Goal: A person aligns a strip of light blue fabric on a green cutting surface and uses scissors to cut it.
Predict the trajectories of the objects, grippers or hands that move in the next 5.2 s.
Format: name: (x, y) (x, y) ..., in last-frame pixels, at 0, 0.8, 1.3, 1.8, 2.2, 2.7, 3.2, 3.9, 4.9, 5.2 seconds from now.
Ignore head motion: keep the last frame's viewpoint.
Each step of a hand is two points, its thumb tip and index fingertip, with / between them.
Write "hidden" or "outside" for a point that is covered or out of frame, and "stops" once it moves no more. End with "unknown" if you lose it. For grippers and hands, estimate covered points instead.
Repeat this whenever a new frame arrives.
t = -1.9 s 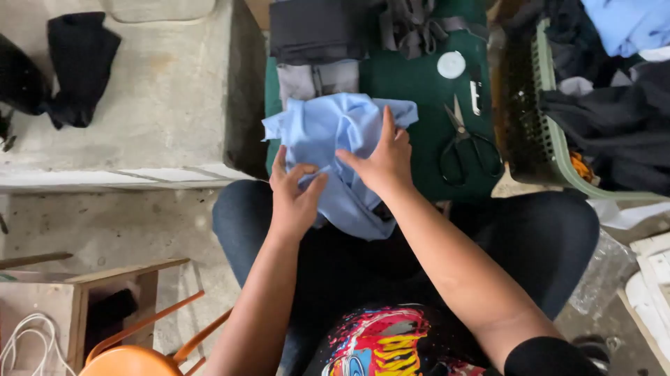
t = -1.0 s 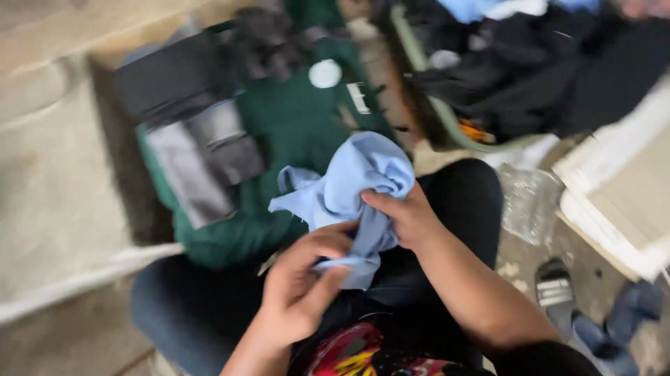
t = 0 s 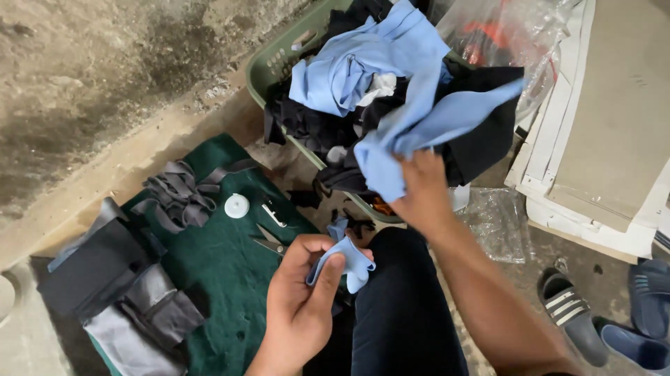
large light blue fabric piece: (419, 131) (404, 148) stops
light blue fabric strip: (345, 259) (291, 273) (252, 321) outside outside outside outside (232, 337) (255, 288) (254, 287)
left hand: (338, 256)/(343, 257) (272, 269)/(274, 266) (221, 330)/(224, 325) outside outside outside outside (176, 294)/(173, 290) (220, 245)/(207, 239) (240, 279)/(219, 254)
right hand: (384, 189)/(389, 162) (306, 291)/(309, 264) (274, 289)/(268, 282) (246, 371)/outside outside outside outside (285, 373)/(287, 353) (289, 302)/(303, 303) (286, 302)/(298, 297)

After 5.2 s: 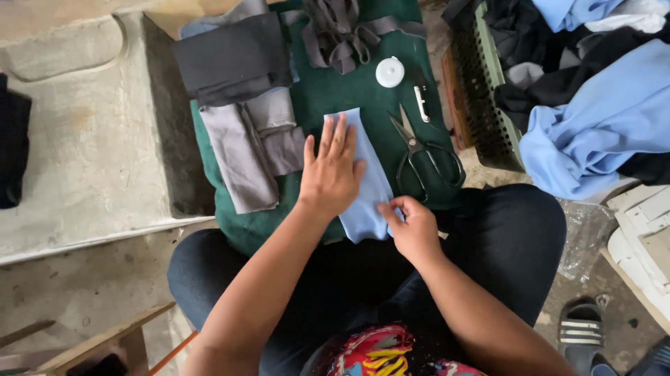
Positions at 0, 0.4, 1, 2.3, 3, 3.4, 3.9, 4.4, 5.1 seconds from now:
light blue fabric strip: (362, 178) (361, 177) (363, 181) (356, 186) (358, 205) (354, 197) (356, 188) (355, 187) (349, 185)
left hand: (361, 163)/(353, 128) (368, 166)/(342, 128) (363, 162)/(349, 125) (352, 237)/(342, 233) (366, 248)/(361, 245) (356, 260)/(346, 264) (348, 220)/(335, 190) (342, 210)/(335, 191) (335, 210)/(332, 199)
right hand: (378, 207)/(388, 209) (377, 216)/(389, 214) (364, 152)/(360, 124) (324, 173)/(324, 135) (322, 174)/(322, 135) (322, 175)/(322, 136) (326, 171)/(320, 135) (329, 171)/(320, 135) (325, 203)/(319, 165)

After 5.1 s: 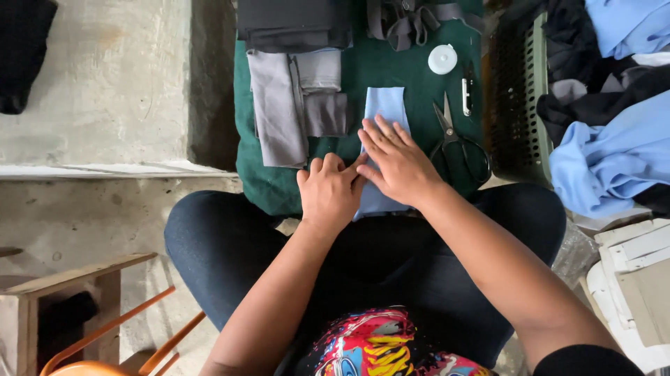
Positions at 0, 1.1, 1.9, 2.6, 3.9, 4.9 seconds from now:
light blue fabric strip: (383, 155) (384, 153) (390, 160) (391, 164) (396, 160) (399, 160)
left hand: (364, 177)/(363, 166) (367, 195)/(365, 156) (365, 207)/(356, 197) (372, 214)/(364, 213) (415, 135)/(399, 98) (412, 132)/(396, 92)
right hand: (356, 168)/(358, 129) (373, 200)/(372, 161) (397, 208)/(411, 206) (413, 201)/(418, 213) (404, 205)/(408, 216) (426, 204)/(418, 214)

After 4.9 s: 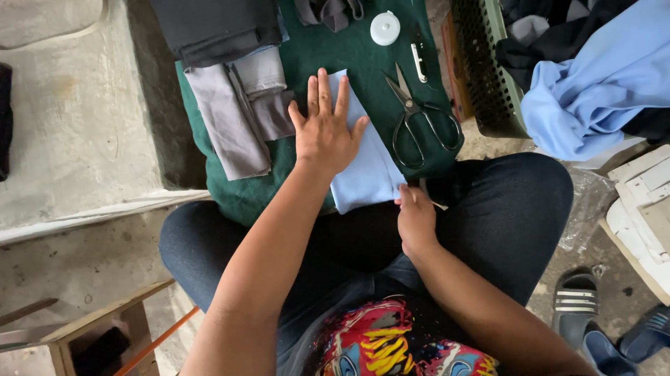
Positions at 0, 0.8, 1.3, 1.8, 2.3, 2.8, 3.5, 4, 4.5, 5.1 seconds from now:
light blue fabric strip: (361, 148) (359, 146) (358, 162) (361, 157) (352, 143) (352, 143) (355, 149) stops
black-handled scissors: (417, 113) (417, 113) (417, 113) (417, 113) (417, 113) (429, 139) (440, 180) (436, 197) (442, 199) (416, 224)
left hand: (366, 116)/(342, 78) (367, 144)/(350, 104) (368, 144)/(351, 103) (370, 143)/(349, 102) (369, 146)/(351, 104) (362, 166)/(345, 138) (352, 214)/(345, 213) (362, 208)/(362, 199) (373, 199)/(367, 203) (385, 205)/(371, 199)
right hand: (402, 185)/(397, 197) (390, 192)/(393, 199) (366, 207)/(374, 199) (377, 212)/(387, 203) (412, 142)/(426, 120) (422, 163)/(444, 125) (410, 186)/(424, 168) (414, 193)/(424, 184) (425, 190)/(428, 184) (394, 224)/(400, 215)

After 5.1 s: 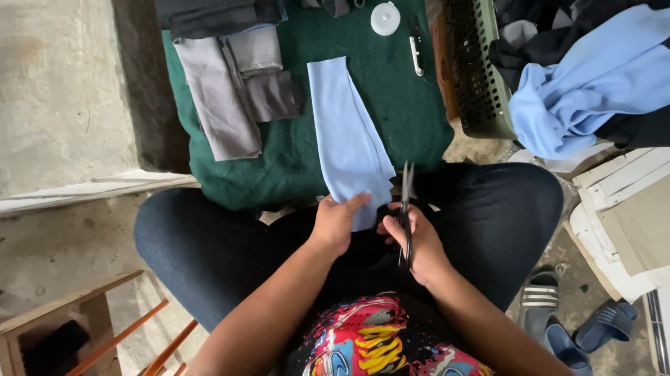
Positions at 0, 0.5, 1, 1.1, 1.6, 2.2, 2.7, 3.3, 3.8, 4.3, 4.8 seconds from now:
black-handled scissors: (405, 215) (408, 221) (410, 190) (410, 191) (411, 189) (414, 193) (410, 174) (400, 232) (389, 230) (385, 226) (385, 224)
left hand: (378, 194)/(362, 189) (370, 194)/(345, 192) (369, 187)/(348, 186) (370, 187)/(351, 186) (375, 186)/(352, 183) (386, 191)/(365, 186) (384, 190)/(361, 189) (382, 192)/(363, 187) (380, 195)/(359, 192) (380, 196)/(362, 196) (381, 194)/(364, 196)
right hand: (385, 214)/(389, 206) (390, 215)/(393, 217) (382, 175)/(403, 174) (378, 179)/(400, 173) (373, 189)/(393, 172) (380, 188)/(400, 177) (375, 168)/(409, 163) (387, 225)/(385, 239) (365, 225)/(374, 233) (362, 221)/(373, 232) (366, 219)/(374, 234)

